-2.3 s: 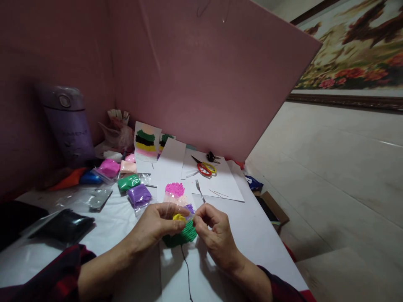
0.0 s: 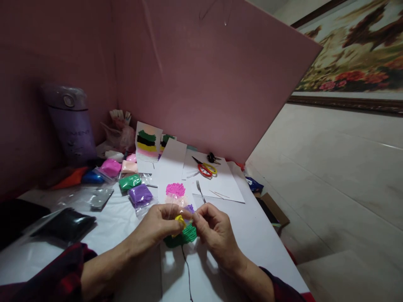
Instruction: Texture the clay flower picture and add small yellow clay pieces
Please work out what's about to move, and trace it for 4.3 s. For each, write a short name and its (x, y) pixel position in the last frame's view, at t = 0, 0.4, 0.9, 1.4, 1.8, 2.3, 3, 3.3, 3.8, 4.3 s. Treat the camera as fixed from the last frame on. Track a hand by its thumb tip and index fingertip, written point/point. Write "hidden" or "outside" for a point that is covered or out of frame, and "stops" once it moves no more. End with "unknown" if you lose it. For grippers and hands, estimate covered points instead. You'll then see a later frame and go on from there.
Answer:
yellow clay lump: (179, 220) (178, 219) (180, 220) (181, 219) (183, 218) (186, 226) (187, 223) (185, 224) (191, 231) (188, 222)
left hand: (188, 227)/(190, 218) (189, 227)/(188, 221) (186, 228)/(190, 222) (193, 229)/(184, 228) (191, 225)/(190, 214) (191, 236)/(193, 231) (197, 236)/(195, 225) (197, 240)/(189, 230) (191, 246)/(197, 238) (198, 230)/(194, 227)
right hand: (194, 214)/(197, 225) (194, 215)/(195, 226) (194, 215)/(195, 225) (198, 209)/(200, 221) (201, 204)/(199, 217) (195, 212)/(199, 224) (199, 207)/(201, 219) (198, 209)/(201, 221) (198, 208)/(201, 220) (199, 206)/(202, 218)

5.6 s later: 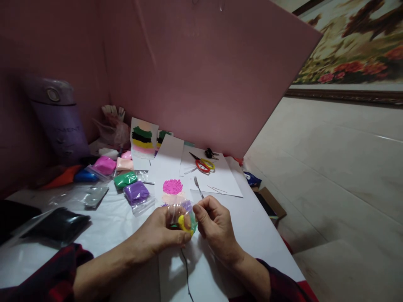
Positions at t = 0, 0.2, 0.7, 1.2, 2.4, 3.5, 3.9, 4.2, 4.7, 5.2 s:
small clear plastic clay bag: (183, 216) (182, 213) (193, 222) (192, 221) (197, 240) (202, 229) (187, 220) (190, 220) (184, 218) (181, 211)
yellow clay lump: (184, 223) (185, 221) (195, 229) (198, 232) (183, 248) (199, 235) (184, 220) (190, 220) (183, 217) (181, 208)
left hand: (194, 237)/(187, 230) (193, 228)/(191, 213) (193, 213)/(191, 229) (195, 237)/(193, 232) (193, 219)/(185, 230) (196, 231)/(186, 226) (187, 216)/(176, 218) (192, 229)/(182, 220) (188, 220)/(177, 216) (185, 212)/(174, 214)
right hand: (194, 205)/(198, 216) (196, 202)/(200, 212) (193, 202)/(197, 211) (193, 203)/(198, 213) (198, 226)/(201, 220) (194, 213)/(200, 219) (196, 213)/(190, 217) (192, 221)/(195, 214) (188, 214)/(190, 212) (180, 226)/(185, 218)

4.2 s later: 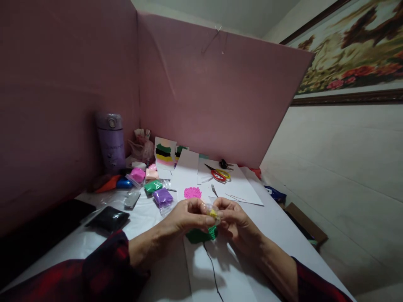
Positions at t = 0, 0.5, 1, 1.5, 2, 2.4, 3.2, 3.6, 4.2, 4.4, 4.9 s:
small clear plastic clay bag: (213, 215) (207, 215) (204, 209) (205, 206) (207, 207) (204, 203) (204, 214) (211, 207) (208, 206) (205, 202) (203, 202)
yellow clay lump: (213, 215) (206, 214) (204, 206) (204, 206) (208, 206) (205, 199) (212, 213) (221, 207) (217, 208) (215, 206) (219, 205)
left hand: (216, 219)/(206, 215) (211, 215)/(201, 213) (208, 210)/(197, 212) (210, 208)/(199, 207) (216, 212)/(202, 208) (207, 204)/(197, 204) (215, 208)/(200, 211) (212, 206)/(203, 209) (204, 197)/(205, 205) (201, 192)/(201, 198) (203, 200)/(199, 194)
right hand: (215, 215)/(217, 211) (211, 210)/(212, 210) (204, 221)/(208, 215) (211, 210)/(211, 203) (214, 205)/(212, 201) (210, 211)/(210, 208) (212, 218)/(212, 209) (215, 208)/(218, 209) (218, 201)/(220, 206) (218, 202)/(218, 206) (221, 197)/(220, 198)

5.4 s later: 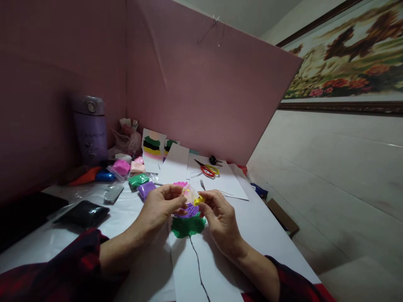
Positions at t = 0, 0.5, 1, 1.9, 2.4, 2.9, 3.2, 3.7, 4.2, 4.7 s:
small clear plastic clay bag: (190, 196) (195, 201) (195, 196) (193, 205) (196, 208) (195, 203) (191, 200) (194, 200) (201, 210) (206, 217)
yellow clay lump: (199, 200) (202, 199) (203, 200) (202, 203) (205, 202) (211, 196) (198, 205) (207, 201) (207, 202) (204, 206)
left hand: (192, 197)/(187, 193) (193, 199)/(191, 198) (198, 198)/(190, 198) (198, 196)/(189, 201) (201, 202)/(193, 204) (195, 196)/(190, 203) (192, 194)/(191, 203) (195, 195)/(191, 203) (208, 208)/(209, 218) (207, 213)/(211, 221)
right hand: (202, 202)/(199, 196) (202, 201)/(203, 193) (201, 204)/(201, 197) (198, 205)/(203, 199) (199, 200)/(203, 200) (206, 196)/(209, 196) (203, 210)/(197, 204) (210, 204)/(206, 199) (210, 198)/(206, 202) (206, 201)/(201, 205)

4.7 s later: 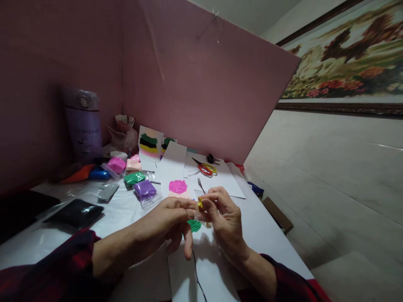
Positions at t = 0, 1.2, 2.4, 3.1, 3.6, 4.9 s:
small clear plastic clay bag: (203, 216) (191, 220) (194, 213) (196, 212) (195, 217) (194, 212)
yellow clay lump: (201, 205) (204, 199) (209, 193) (209, 192) (197, 202) (201, 198)
left hand: (204, 212)/(208, 220) (197, 203)/(188, 200) (196, 203)/(195, 207) (200, 207)/(200, 208) (201, 212)/(202, 210) (195, 210)/(196, 204)
right hand: (203, 199)/(198, 203) (199, 204)/(200, 197) (205, 196)/(201, 191) (211, 197)/(202, 188) (201, 205)/(194, 192) (204, 202)/(197, 187)

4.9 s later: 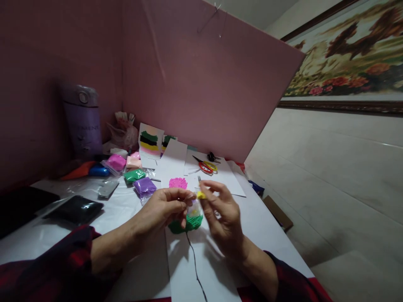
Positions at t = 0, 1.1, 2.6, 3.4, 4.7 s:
small clear plastic clay bag: (193, 210) (199, 224) (197, 211) (197, 216) (217, 260)
left hand: (195, 207)/(196, 202) (200, 209)/(194, 214) (194, 200)/(192, 199) (192, 204)/(188, 205) (211, 242)/(210, 253)
right hand: (204, 200)/(197, 185) (199, 195)/(191, 196) (200, 191)/(192, 190) (202, 192)/(194, 197) (203, 196)/(198, 202)

